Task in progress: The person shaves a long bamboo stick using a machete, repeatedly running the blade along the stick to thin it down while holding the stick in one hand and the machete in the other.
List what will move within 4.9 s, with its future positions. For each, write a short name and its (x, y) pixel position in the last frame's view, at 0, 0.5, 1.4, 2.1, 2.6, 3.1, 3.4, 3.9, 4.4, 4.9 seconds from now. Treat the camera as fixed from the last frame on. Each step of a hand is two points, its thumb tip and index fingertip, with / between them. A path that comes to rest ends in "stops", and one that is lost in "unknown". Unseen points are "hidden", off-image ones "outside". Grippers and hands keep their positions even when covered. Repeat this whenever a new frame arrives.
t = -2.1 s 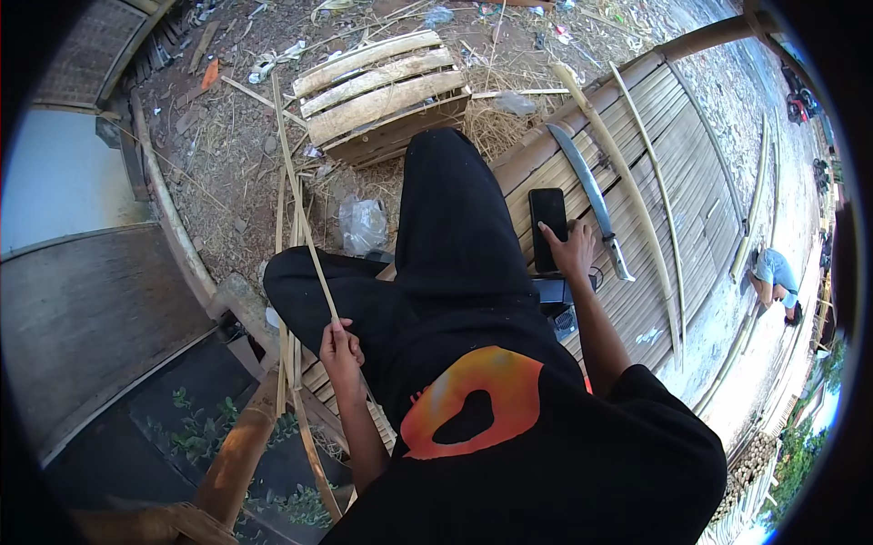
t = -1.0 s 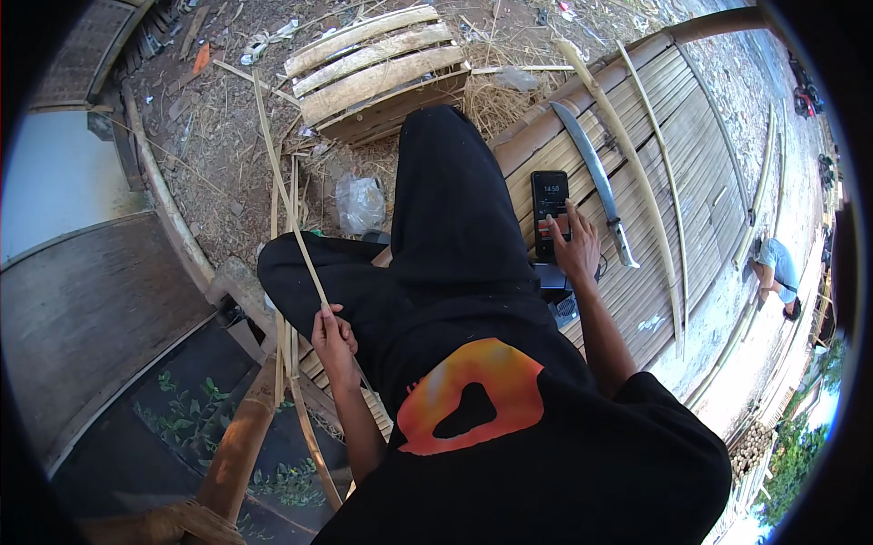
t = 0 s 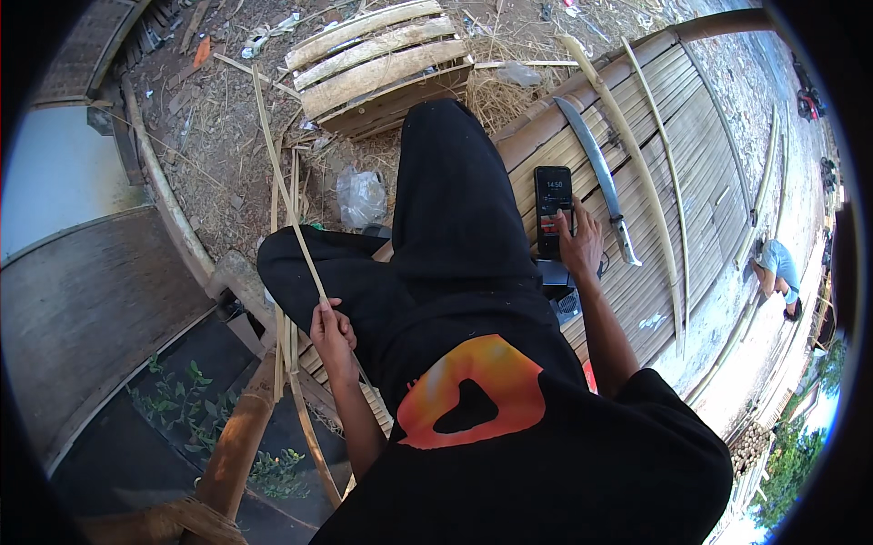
long thin bamboo stick: (289, 204) (289, 205) (294, 203) (345, 252) (333, 258) (252, 288) (253, 265) (291, 203) (295, 186) (309, 215)
left hand: (323, 303)/(339, 302) (322, 303)/(338, 302) (325, 301)/(339, 301) (358, 294)/(356, 296) (347, 305)/(347, 305) (306, 344)/(313, 333) (306, 326)/(307, 307) (329, 293)/(315, 273) (326, 279)/(337, 273) (330, 279)/(340, 280)
right hand: (561, 215)/(578, 198) (568, 215)/(577, 199) (571, 216)/(583, 208) (446, 118)/(459, 81) (378, 200)/(363, 162) (283, 253)/(285, 226) (302, 270)/(300, 260) (293, 206)/(299, 214) (603, 173)/(613, 144) (607, 215)/(623, 208)

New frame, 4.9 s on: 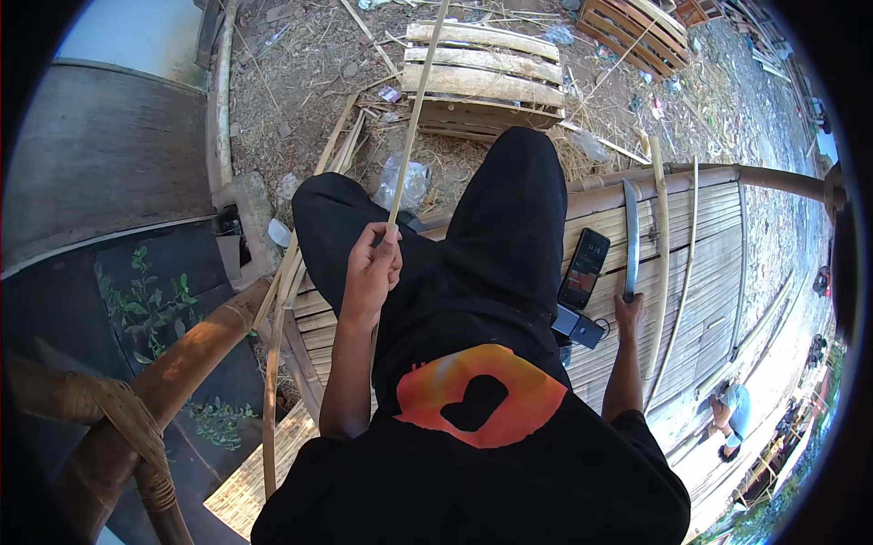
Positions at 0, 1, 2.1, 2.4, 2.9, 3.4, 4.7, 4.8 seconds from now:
long thin bamboo stick: (405, 163) (393, 159) (428, 191) (446, 156) (459, 162) (431, 134) (405, 149) (409, 131)
machete: (632, 259) (351, 245) (463, 68) (420, 245) (437, 209) (517, 65) (380, 110) (360, 192)
left hand: (394, 229)/(399, 236) (391, 231)/(394, 253) (402, 296)/(412, 328) (405, 289)/(412, 317) (406, 298)/(413, 322) (389, 278)/(397, 303) (396, 283)/(405, 308) (399, 282)/(409, 309)
right hand: (618, 297)/(633, 298) (453, 231)/(449, 204) (518, 135)/(521, 125) (498, 210)/(497, 189) (518, 175)/(507, 150) (530, 124)/(533, 108) (483, 174)/(467, 128) (480, 199)/(459, 154)

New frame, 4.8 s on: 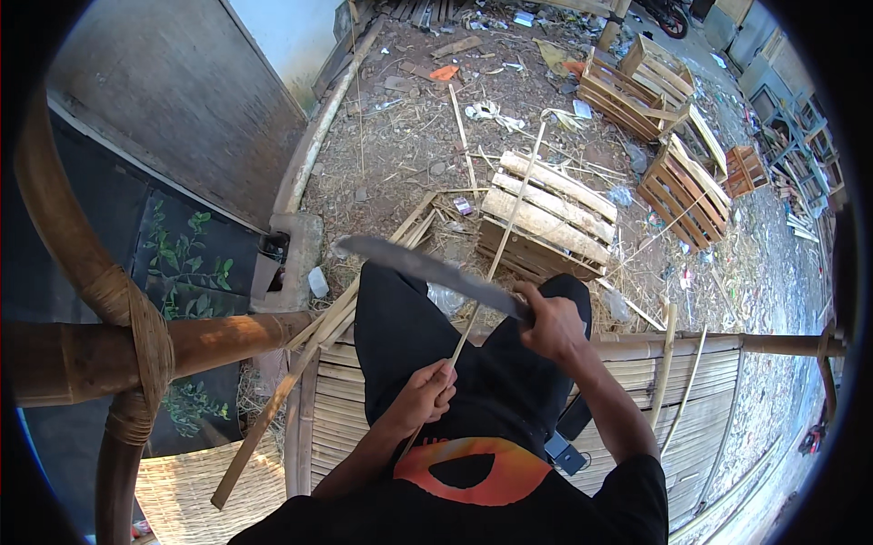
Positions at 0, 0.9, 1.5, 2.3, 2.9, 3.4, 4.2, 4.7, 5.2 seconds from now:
long thin bamboo stick: (499, 252) (506, 263) (508, 292) (496, 291) (511, 298) (508, 294) (498, 323) (450, 372) (492, 308)
machete: (464, 283) (532, 224) (499, 278) (538, 230) (518, 251) (479, 306) (556, 261) (637, 244) (586, 235)
left hand: (448, 364)/(446, 389) (456, 372)/(453, 394) (458, 383)/(457, 399) (444, 389)/(441, 412) (455, 388)/(451, 411) (450, 391)/(446, 415) (479, 345)/(477, 357) (381, 412)/(381, 426) (385, 402)/(384, 413)
right hand: (526, 322)/(522, 282) (556, 290)/(559, 266) (540, 321)/(544, 292) (553, 294)/(557, 272) (549, 303)/(550, 274) (547, 322)/(538, 288) (517, 290)/(512, 296) (613, 253)/(600, 253) (582, 262)/(566, 265)

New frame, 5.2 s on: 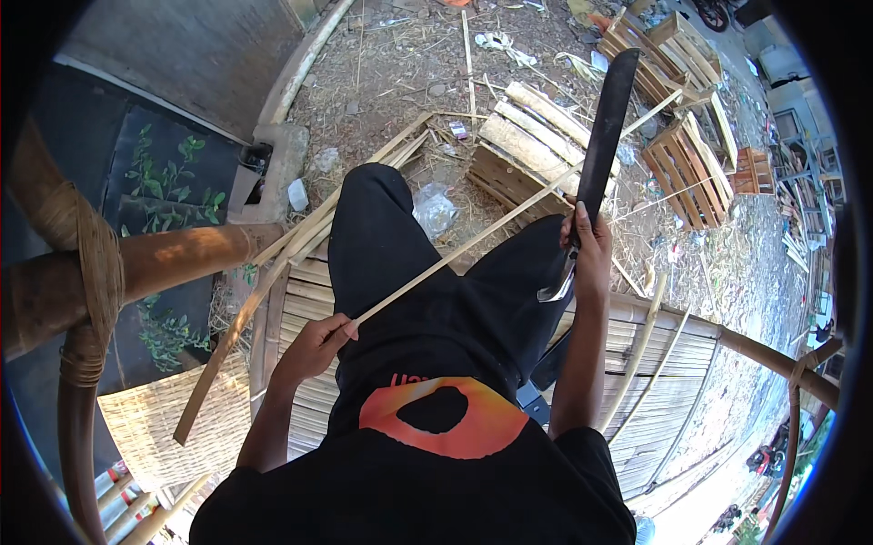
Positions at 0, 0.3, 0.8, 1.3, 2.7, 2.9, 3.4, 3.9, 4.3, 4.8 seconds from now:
long thin bamboo stick: (480, 236) (498, 230) (485, 210) (500, 213) (496, 202) (457, 173) (484, 195) (494, 195) (497, 197) (483, 185)
machete: (595, 177) (589, 166) (542, 175) (575, 165) (562, 160) (470, 182) (510, 165) (564, 162) (551, 167) (505, 181)
left hand: (354, 327)/(352, 338) (358, 330)/(343, 346) (369, 315)/(361, 323) (379, 307)/(378, 299) (401, 281)/(398, 275) (395, 271)/(390, 267) (406, 270)/(400, 264) (416, 260)/(413, 257) (420, 261)/(416, 258) (411, 247)/(406, 244)
right hand: (586, 205)/(567, 204) (584, 193)/(566, 213) (553, 203)/(548, 226) (566, 189)/(552, 208) (551, 176)/(538, 199) (493, 213)/(494, 237) (521, 194)/(518, 221) (553, 176)/(541, 197) (543, 183)/(535, 208) (519, 199)/(517, 226)

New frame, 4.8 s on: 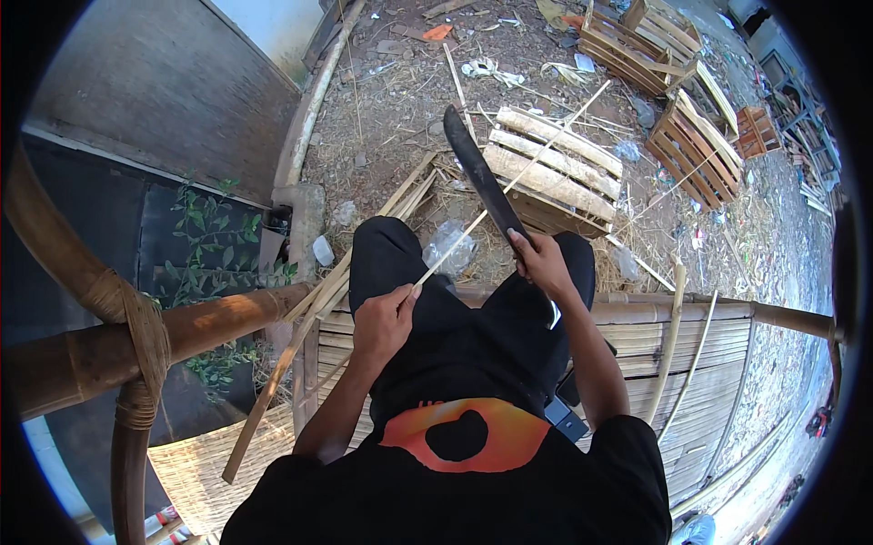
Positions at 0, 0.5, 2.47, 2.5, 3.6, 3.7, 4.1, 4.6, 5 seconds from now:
long thin bamboo stick: (477, 221) (478, 227) (485, 212) (488, 212) (480, 219) (492, 224) (489, 234) (463, 240) (457, 233)
machete: (501, 211) (513, 198) (540, 172) (539, 172) (500, 176) (552, 153) (544, 178) (545, 181) (540, 164)
left hand: (420, 290)/(416, 287) (435, 280)/(429, 278) (442, 261)/(439, 259) (446, 263)/(443, 260) (442, 277)/(438, 274) (446, 279)/(442, 275) (450, 282)/(446, 279) (440, 267)/(437, 262) (468, 244)/(469, 230)
right hand: (516, 226)/(520, 252) (517, 211)/(515, 240) (520, 200)/(529, 210) (520, 197)/(528, 209) (527, 203)/(525, 227) (553, 179)/(539, 209) (545, 200)/(533, 227) (524, 225)/(537, 220) (549, 212)/(556, 207)

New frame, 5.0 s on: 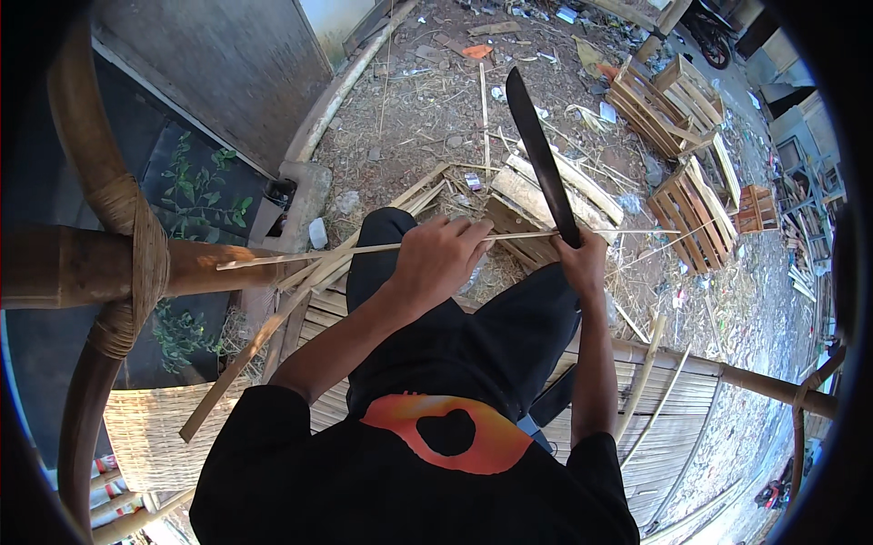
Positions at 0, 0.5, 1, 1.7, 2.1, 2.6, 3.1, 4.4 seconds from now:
long thin bamboo stick: (471, 238) (617, 128) (652, 84) (645, 162) (549, 202) (513, 243) (502, 262) (466, 247)
machete: (555, 193) (588, 162) (650, 171) (595, 183) (473, 261) (545, 201) (566, 204) (492, 235)
left hand: (485, 248)/(489, 236) (532, 236)/(530, 196) (567, 155)/(563, 161) (549, 213)/(543, 234) (475, 288)/(476, 305) (457, 315)/(453, 332) (429, 337)/(426, 353) (428, 321)/(429, 303)
right hand: (555, 238)/(561, 235) (562, 194)/(566, 210) (623, 190)/(614, 183) (602, 232)/(612, 228) (525, 267)/(535, 247) (554, 249)/(556, 242) (557, 231)/(559, 242) (509, 274)/(516, 265)

